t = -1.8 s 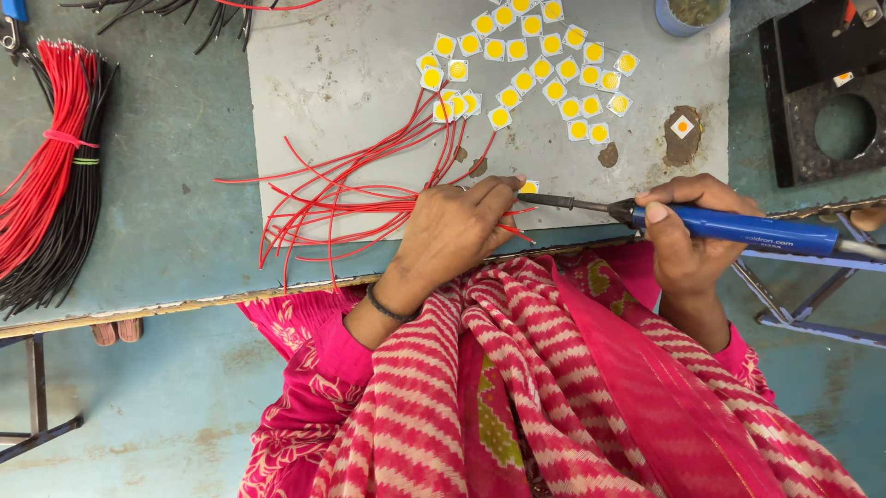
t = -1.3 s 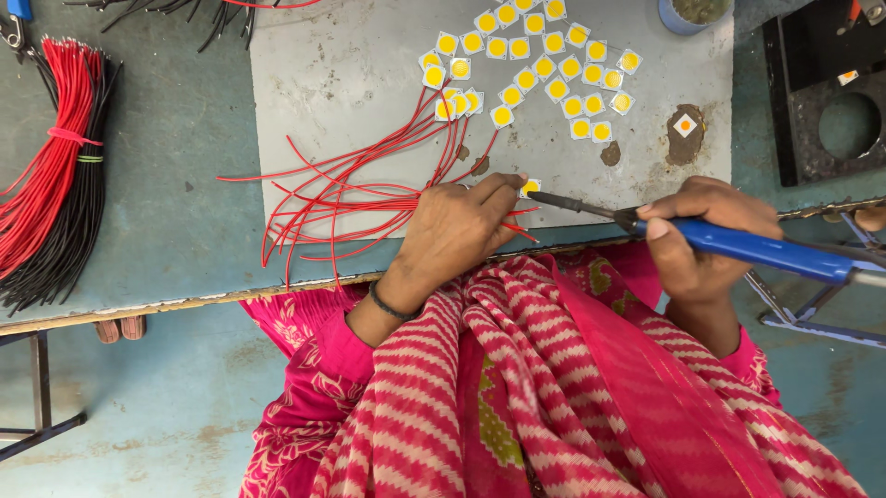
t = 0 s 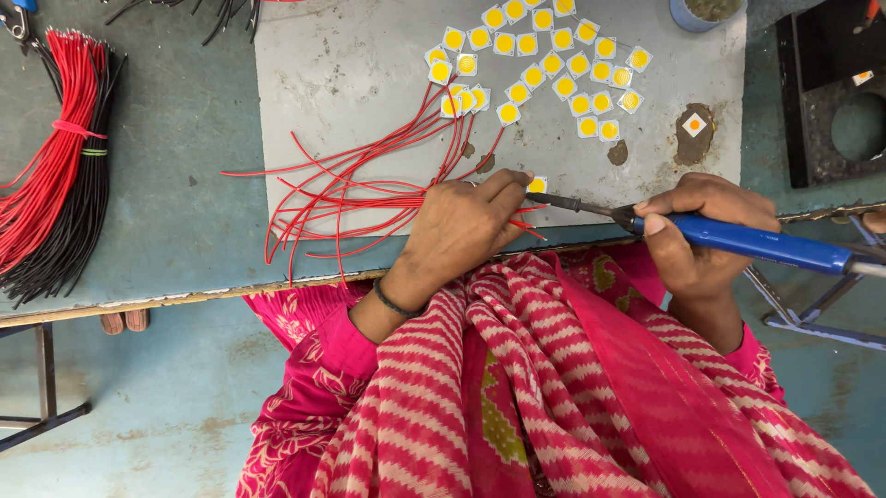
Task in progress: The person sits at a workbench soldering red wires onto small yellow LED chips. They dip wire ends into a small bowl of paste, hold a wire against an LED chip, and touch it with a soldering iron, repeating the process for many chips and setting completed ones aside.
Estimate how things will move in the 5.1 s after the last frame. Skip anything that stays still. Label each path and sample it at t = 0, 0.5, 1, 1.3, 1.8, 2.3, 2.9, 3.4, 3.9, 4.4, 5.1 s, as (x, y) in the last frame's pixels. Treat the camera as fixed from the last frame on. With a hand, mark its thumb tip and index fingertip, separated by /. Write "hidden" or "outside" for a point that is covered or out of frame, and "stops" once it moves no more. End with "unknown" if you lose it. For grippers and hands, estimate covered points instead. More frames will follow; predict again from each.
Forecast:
blue soldering iron: (695, 230) (697, 235) (699, 234) (708, 228) (728, 185) (724, 176) (727, 176) (705, 139) outside outside outside
loose bunch of red wires: (379, 194) (381, 195) (378, 194) (378, 193) (363, 193) (352, 184) (362, 186) (362, 184) (328, 186) (310, 199) (285, 204)
yellow LED chip: (536, 185) (536, 185) (532, 181) (533, 180) (532, 134) (512, 107) (505, 94) stops
left hand: (522, 226)/(516, 192) (523, 225)/(517, 191) (518, 224)/(511, 187) (519, 218)/(513, 187) (497, 186)/(495, 165) (488, 164)/(488, 144) (464, 156)/(450, 137) (505, 185)/(486, 170) (459, 192)/(462, 178) (426, 201)/(436, 193) (393, 199)/(403, 189)
right hand: (647, 213)/(650, 207) (649, 218)/(653, 210) (656, 218)/(660, 207) (670, 213)/(671, 203) (738, 193)/(738, 168) (739, 192)/(738, 167) (739, 188)/(738, 165) (707, 157)/(715, 123) (427, 21)/outside (381, 51)/outside (382, 63)/outside

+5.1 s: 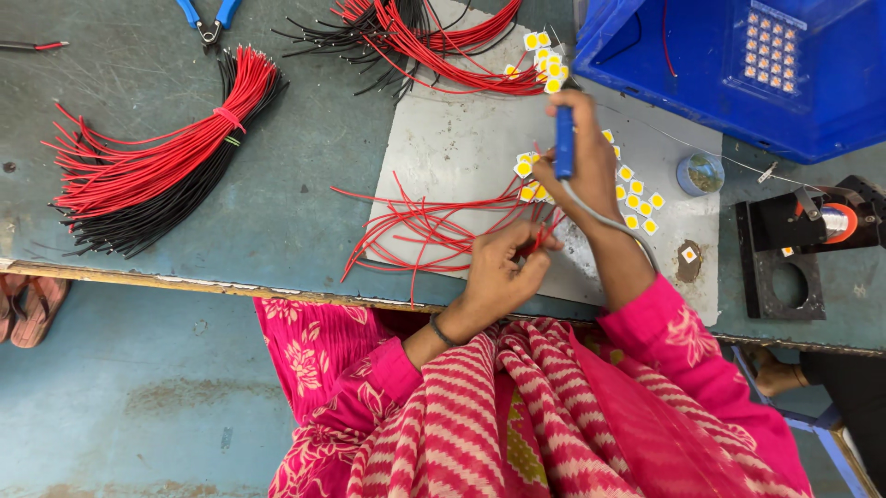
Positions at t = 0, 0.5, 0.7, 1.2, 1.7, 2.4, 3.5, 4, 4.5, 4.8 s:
blue soldering iron: (565, 111) (620, 139) (582, 152) (625, 196) (725, 238) (683, 234) (633, 254) (698, 271) (712, 327) (709, 316)
loose bunch of red wires: (446, 231) (442, 232) (442, 233) (456, 233) (491, 239) (498, 239) (496, 234) (488, 233) (479, 237) (476, 238)
yellow LED chip: hidden hidden hidden (579, 210) (593, 232) stops
yellow LED chip: hidden hidden hidden hidden (683, 248) (655, 248) (586, 275) stops
left hand: (540, 247)/(548, 243) (535, 220)/(533, 215) (535, 222)/(536, 217) (559, 229)/(554, 223) (596, 249)/(595, 241) (597, 269)/(596, 266) (583, 284)/(581, 280) (577, 281)/(581, 273) (576, 286)/(577, 276) (575, 288)/(576, 277)
right hand: (540, 160)/(559, 98) (578, 188)/(609, 135) (570, 185)/(571, 148) (588, 233)/(617, 211) (652, 245)/(715, 242) (652, 260)/(681, 236) (606, 282)/(633, 258) (687, 289)/(707, 271) (721, 317)/(717, 317) (697, 300)/(692, 299)

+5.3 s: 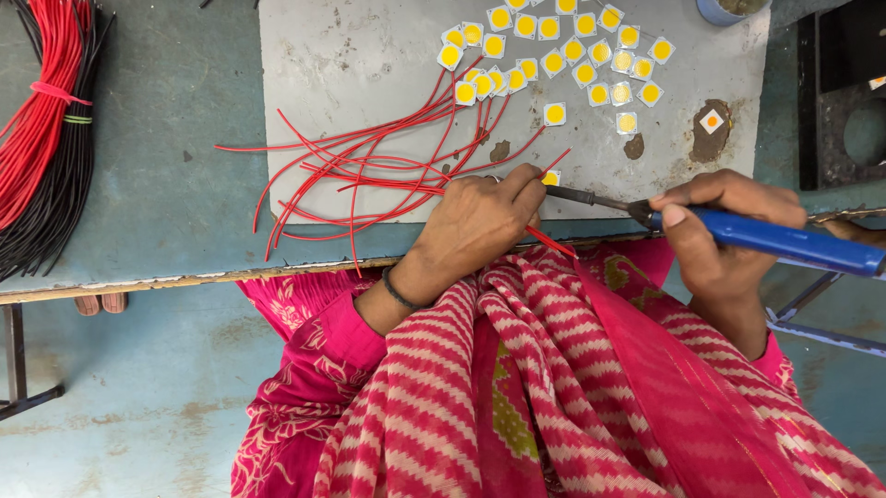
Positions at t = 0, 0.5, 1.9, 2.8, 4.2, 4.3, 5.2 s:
blue soldering iron: (709, 223) (726, 234) (738, 227) (731, 235) (672, 124) (640, 128) (806, 130)
loose bunch of red wires: (377, 169) (382, 169) (384, 167) (388, 170) (390, 169) (391, 169) (389, 150)
yellow LED chip: (551, 178) (551, 178) (551, 178) (551, 178) (572, 134) (570, 132) (539, 104)
left hand: (532, 207)/(527, 194) (535, 208)/(532, 193) (537, 207)/(535, 194) (539, 210)/(540, 195) (535, 170)/(540, 147) (532, 165)/(536, 142) (551, 207)/(576, 183)
right hand: (669, 203)/(674, 200) (688, 212)/(690, 209) (703, 210)/(700, 204) (690, 215)/(686, 211) (632, 179)/(661, 143) (585, 184)/(619, 152) (685, 154)/(773, 151)

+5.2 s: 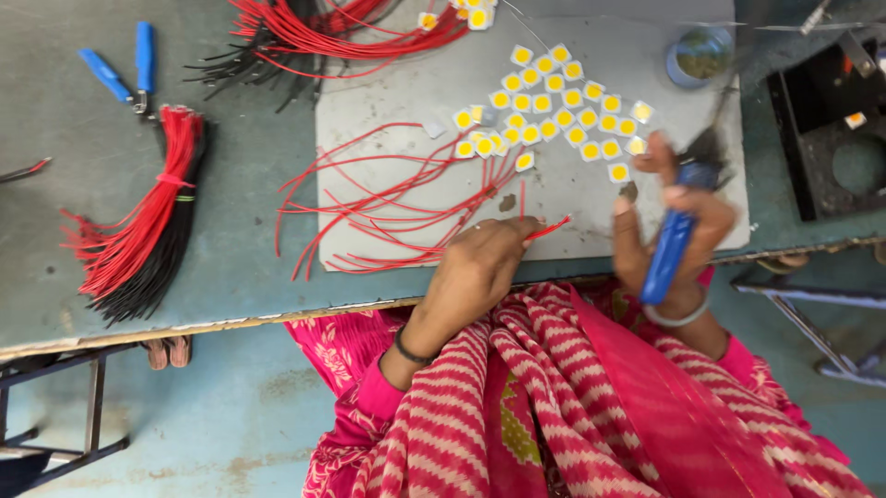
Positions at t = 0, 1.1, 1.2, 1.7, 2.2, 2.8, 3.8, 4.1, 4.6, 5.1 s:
blue soldering iron: (695, 177) (592, 192) (594, 192) (719, 214) (835, 229) (763, 138) (753, 138) (785, 138) (705, 237) (686, 235)
yellow LED chip: (619, 173) (553, 225) stops
left hand: (520, 246)/(535, 226) (527, 245)/(527, 230) (531, 253)/(530, 231) (532, 253)/(531, 231) (537, 255)/(536, 228) (533, 262)/(526, 246) (533, 263)/(527, 240) (533, 262)/(528, 241) (531, 257)/(529, 236) (534, 255)/(532, 233)
right hand: (619, 200)/(669, 193) (557, 232)/(577, 207) (556, 233)/(581, 208) (732, 240)/(755, 210) (846, 216)/(839, 221) (771, 123)/(784, 125) (785, 121)/(752, 135) (823, 130)/(783, 141) (723, 216)/(725, 223) (674, 217)/(676, 225)

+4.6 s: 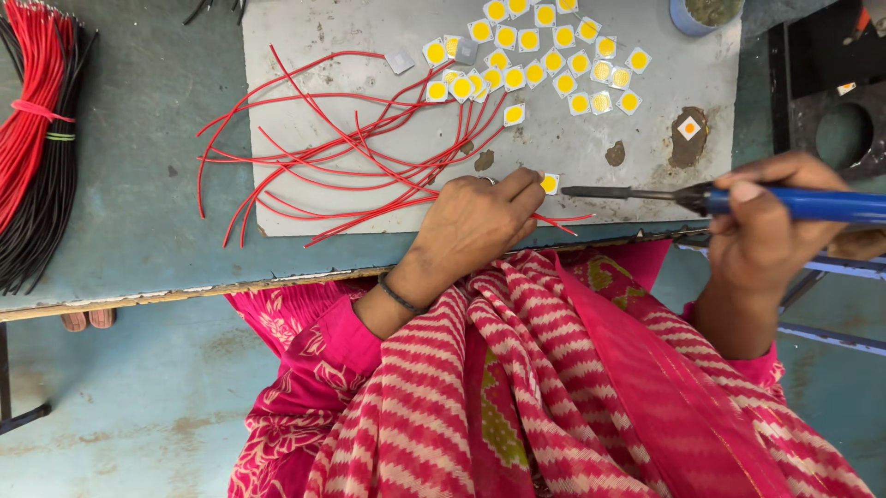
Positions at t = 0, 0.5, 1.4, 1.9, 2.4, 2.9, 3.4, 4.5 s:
blue soldering iron: (731, 202) (709, 200) (710, 216) (718, 219) (726, 217) (717, 79) (627, 126) (720, 140)
yellow LED chip: (548, 183) (548, 183) (548, 183) (548, 183) (548, 183) (550, 181) (529, 114) (547, 121)
yellow LED chip: (579, 104) (579, 104) (579, 104) (579, 104) (579, 104) (579, 104) (560, 156) (567, 158)
left hand: (529, 219)/(529, 195) (532, 218)/(532, 191) (534, 216)/(528, 199) (535, 218)/(529, 197) (537, 218)/(530, 197) (536, 214)/(526, 199) (510, 160)/(504, 144) (522, 191)/(524, 177)
right hand: (758, 179)/(755, 187) (700, 178)/(696, 188) (677, 200)/(678, 196) (694, 204)/(696, 197) (709, 201)/(709, 200) (687, 114)/(699, 80) (601, 170)/(616, 134) (723, 118)/(719, 120)

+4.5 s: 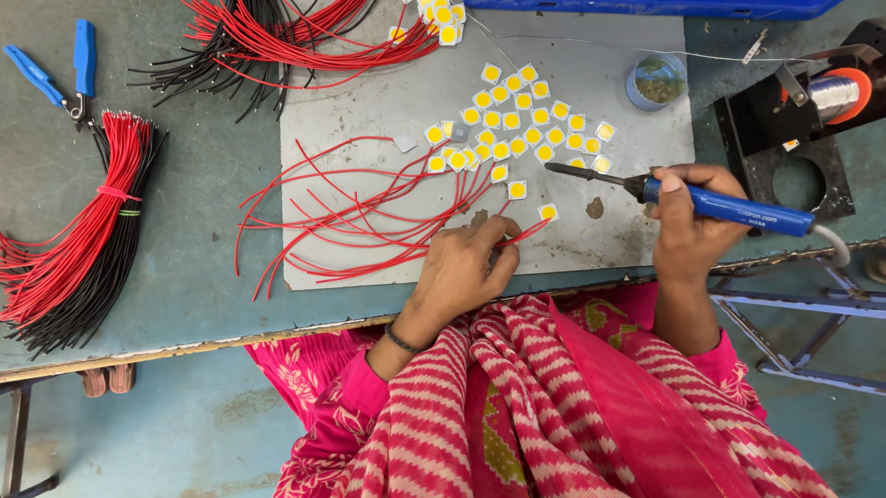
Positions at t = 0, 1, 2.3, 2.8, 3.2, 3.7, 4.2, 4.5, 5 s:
blue soldering iron: (676, 195) (635, 187) (585, 213) (616, 218) (697, 269) (676, 265) (661, 289) (682, 274) (685, 269)
yellow LED chip: (548, 213) (548, 213) (536, 246) stops
left hand: (510, 244)/(511, 233) (506, 238)/(502, 235) (521, 277)/(518, 256) (513, 268)/(520, 249) (517, 271)/(521, 251) (524, 272)/(522, 253) (527, 276)/(525, 255) stops
right hand: (673, 178)/(673, 179) (620, 214)/(628, 186) (564, 249)/(575, 225) (608, 248)/(617, 224) (714, 250)/(720, 247) (646, 249)/(648, 253) (623, 272)/(633, 275) (657, 255)/(661, 257) (662, 253)/(662, 250)

